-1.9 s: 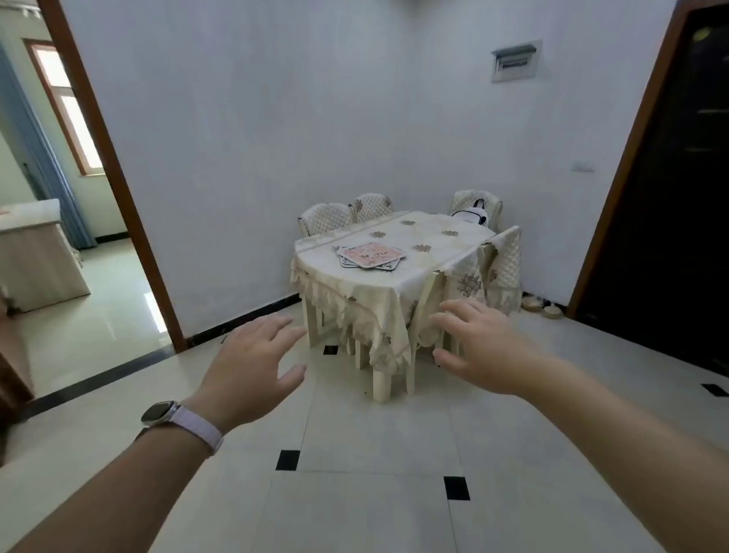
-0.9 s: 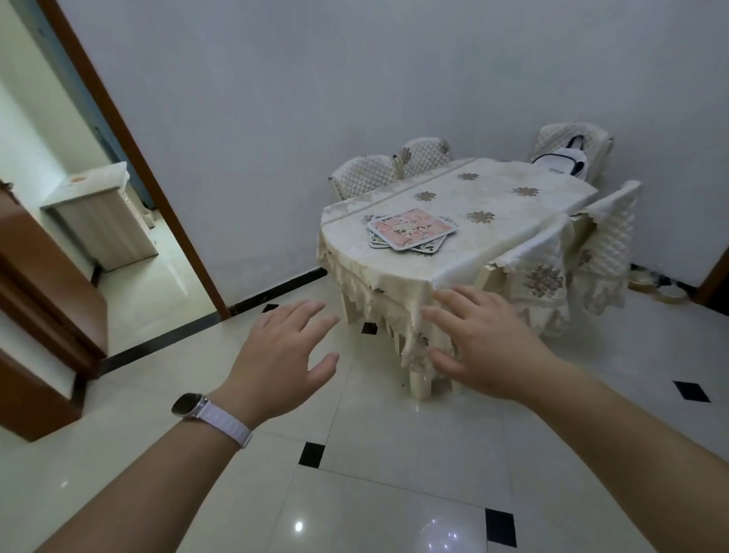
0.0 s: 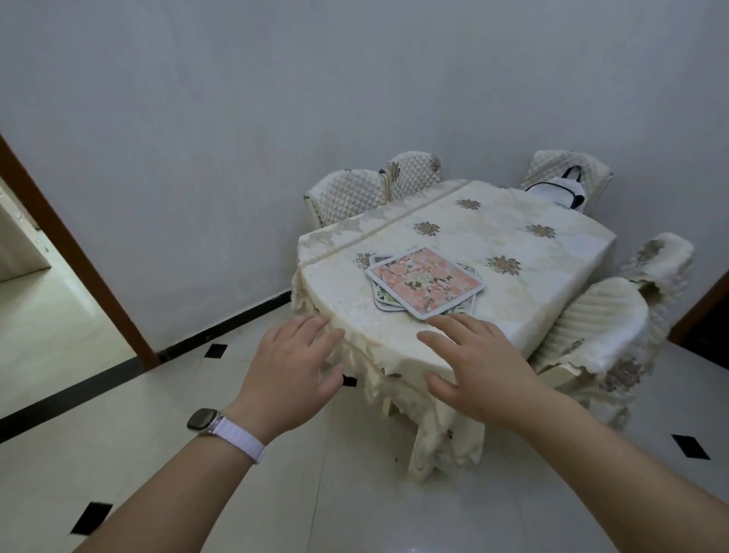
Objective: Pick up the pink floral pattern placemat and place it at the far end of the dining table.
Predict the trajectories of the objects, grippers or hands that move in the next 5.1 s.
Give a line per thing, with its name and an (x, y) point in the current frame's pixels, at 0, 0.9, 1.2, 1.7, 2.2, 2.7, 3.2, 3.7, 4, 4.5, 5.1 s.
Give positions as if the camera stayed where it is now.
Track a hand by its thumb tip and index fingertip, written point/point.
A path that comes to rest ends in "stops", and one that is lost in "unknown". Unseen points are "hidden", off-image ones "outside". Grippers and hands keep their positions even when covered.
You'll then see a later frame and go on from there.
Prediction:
pink floral placemat: (425, 282) (425, 282) (425, 282) (424, 278) (425, 285) (425, 287) (439, 281) (471, 299) (515, 322) (666, 433) outside
left hand: (336, 370)/(335, 339) (384, 249)/(381, 240) (389, 251)/(388, 244) (388, 254)/(389, 251) (392, 256)/(391, 251) (397, 258)/(400, 251) (407, 251)/(408, 247) (436, 260)/(443, 253) (475, 275)/(486, 267) (599, 349)/(619, 340) outside
right hand: (428, 374)/(425, 344) (422, 255)/(420, 242) (431, 261)/(431, 252) (435, 277)/(445, 280) (440, 288)/(453, 294) (445, 293)/(451, 288) (461, 278)/(468, 273) (482, 300)/(501, 288) (531, 337)/(557, 324) outside outside

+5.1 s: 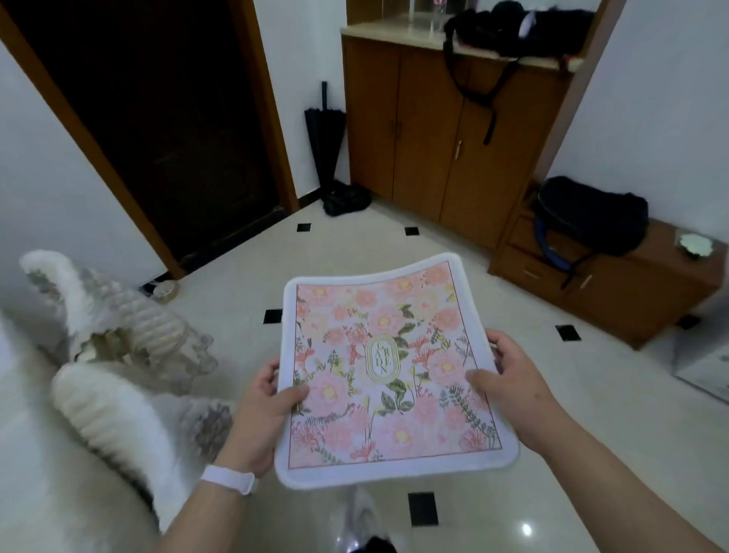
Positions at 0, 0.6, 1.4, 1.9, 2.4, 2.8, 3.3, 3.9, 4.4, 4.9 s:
pink floral placemat: (385, 364) (324, 213) (271, 136) (194, 146) (95, 136) (24, 148) outside outside outside outside
left hand: (307, 389)/(300, 365) (272, 236)/(265, 219) (236, 163)/(226, 153) (168, 175)/(157, 168) (70, 169)/(55, 163) (3, 183)/outside outside outside outside outside
right hand: (469, 375)/(466, 340) (387, 221)/(385, 199) (311, 142)/(305, 125) (234, 147)/(226, 135) (145, 133)/(134, 123) (75, 150)/(61, 143) outside outside outside outside

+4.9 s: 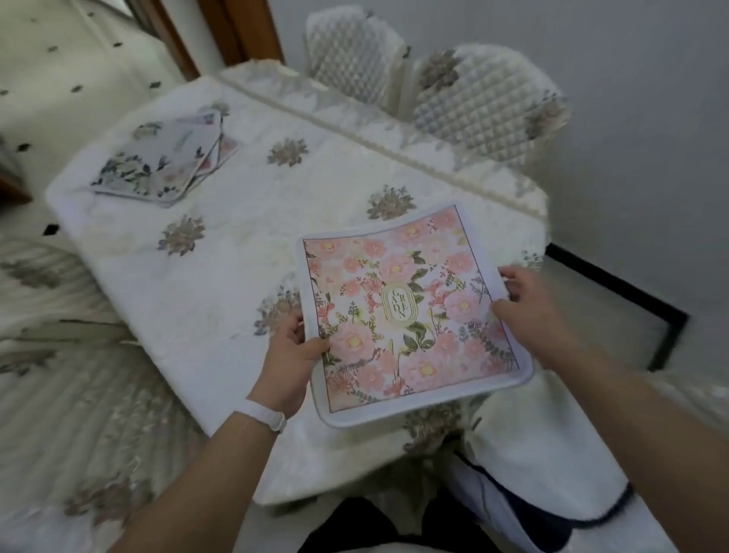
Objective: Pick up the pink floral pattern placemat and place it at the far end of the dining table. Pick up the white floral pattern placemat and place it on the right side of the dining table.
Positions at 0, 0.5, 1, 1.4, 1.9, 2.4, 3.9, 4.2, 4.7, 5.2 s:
pink floral placemat: (402, 308) (432, 319) (440, 312) (439, 314) (439, 316) (438, 311) (379, 315) hidden hidden hidden
left hand: (328, 345)/(326, 313) (372, 370)/(367, 354) (386, 380)/(381, 369) (419, 413)/(383, 382) (440, 431)/(404, 395) (437, 427)/(403, 395) (75, 550)/(53, 522) outside outside outside
right hand: (497, 305)/(487, 276) (495, 293)/(481, 275) (490, 277)/(480, 259) (516, 313)/(512, 288) (527, 333)/(515, 298) (529, 329)/(512, 295) (183, 429)/(172, 400) (54, 532)/(47, 497) outside outside

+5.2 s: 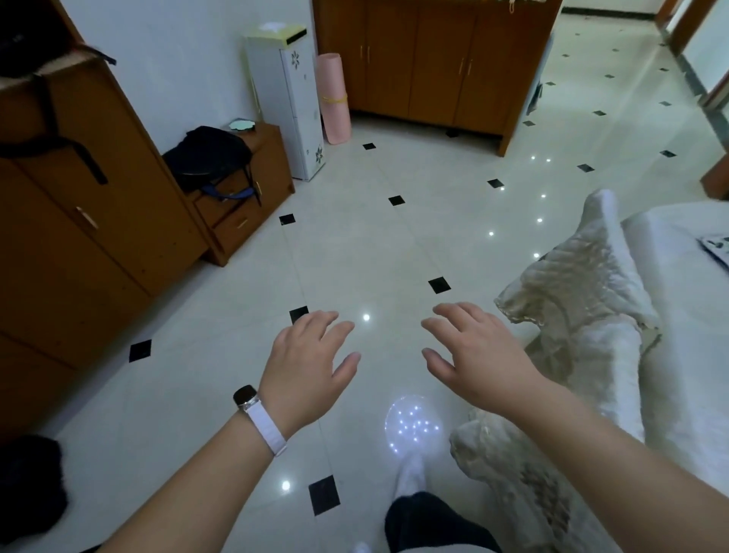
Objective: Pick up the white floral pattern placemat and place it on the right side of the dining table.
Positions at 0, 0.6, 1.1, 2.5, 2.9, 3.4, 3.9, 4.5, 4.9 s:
white floral placemat: (718, 249) (718, 249) (718, 249) (718, 249) (718, 249) (718, 249) (718, 249) (718, 249) outside
left hand: (351, 355)/(344, 331) (402, 204)/(399, 196) (417, 152)/(417, 149) (540, 71)/(544, 73) (586, 81)/(591, 86) (662, 78)/(666, 86) outside outside outside
right hand: (432, 350)/(435, 333) (442, 208)/(442, 207) (454, 158)/(455, 162) (567, 84)/(573, 88) (613, 91)/(617, 96) (681, 93)/(693, 97) outside outside outside

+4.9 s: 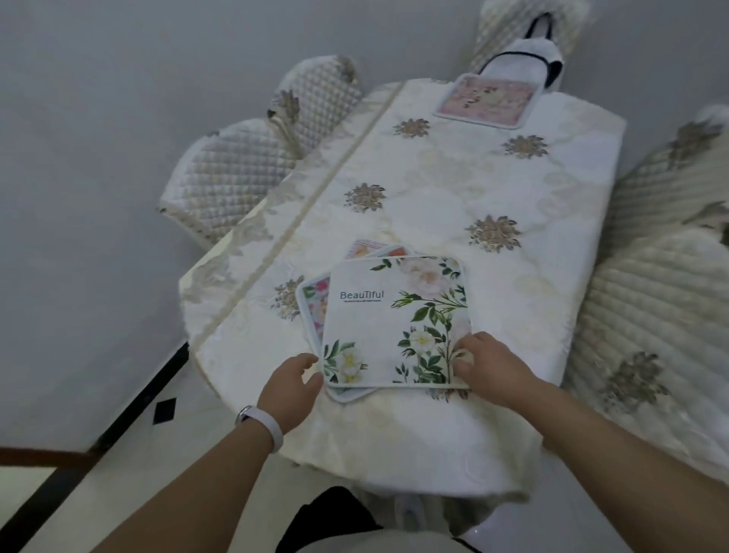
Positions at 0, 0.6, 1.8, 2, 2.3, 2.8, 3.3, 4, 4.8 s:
white floral placemat: (396, 322) (399, 324) (437, 346) (483, 367) (595, 414) outside outside outside outside
left hand: (319, 374)/(316, 361) (325, 328)/(321, 322) (366, 317)/(370, 314) (408, 328)/(412, 325) (504, 358)/(513, 355) outside outside outside outside
right hand: (455, 359)/(455, 345) (471, 326)/(475, 329) (503, 368)/(503, 361) (564, 421)/(566, 409) outside outside outside outside outside

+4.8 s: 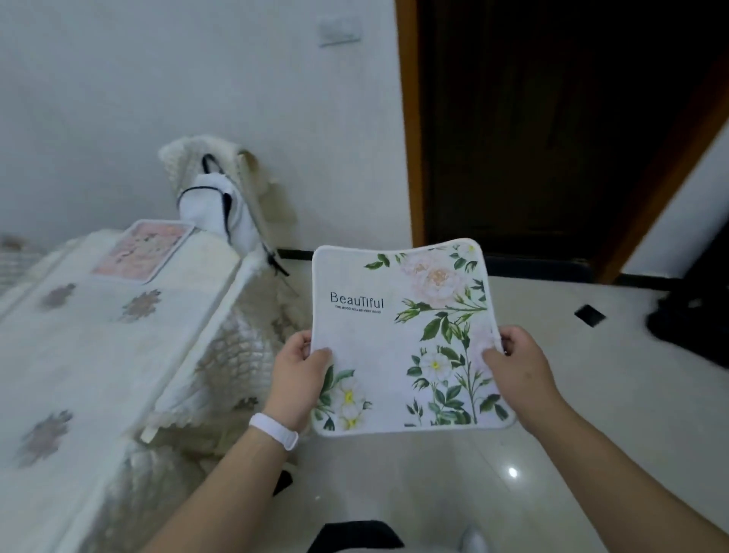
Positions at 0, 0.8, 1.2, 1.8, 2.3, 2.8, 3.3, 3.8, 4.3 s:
white floral placemat: (404, 336) (224, 237) (154, 261) (138, 284) (143, 301) (146, 310) stops
left hand: (328, 350)/(329, 343) (175, 274)/(176, 270) (114, 309)/(115, 307) (115, 341)/(109, 341) (123, 359)/(118, 360) (128, 370)/(114, 375) (140, 374)/(124, 385) (176, 364)/(137, 377) (174, 370)/(137, 380)
right hand: (486, 347)/(484, 339) (281, 221)/(281, 216) (206, 235)/(202, 231) (177, 258)/(175, 258) (185, 278)/(184, 277) (190, 284)/(192, 285) (205, 284)/(200, 280) (218, 298)/(199, 290) (215, 300)/(196, 292)

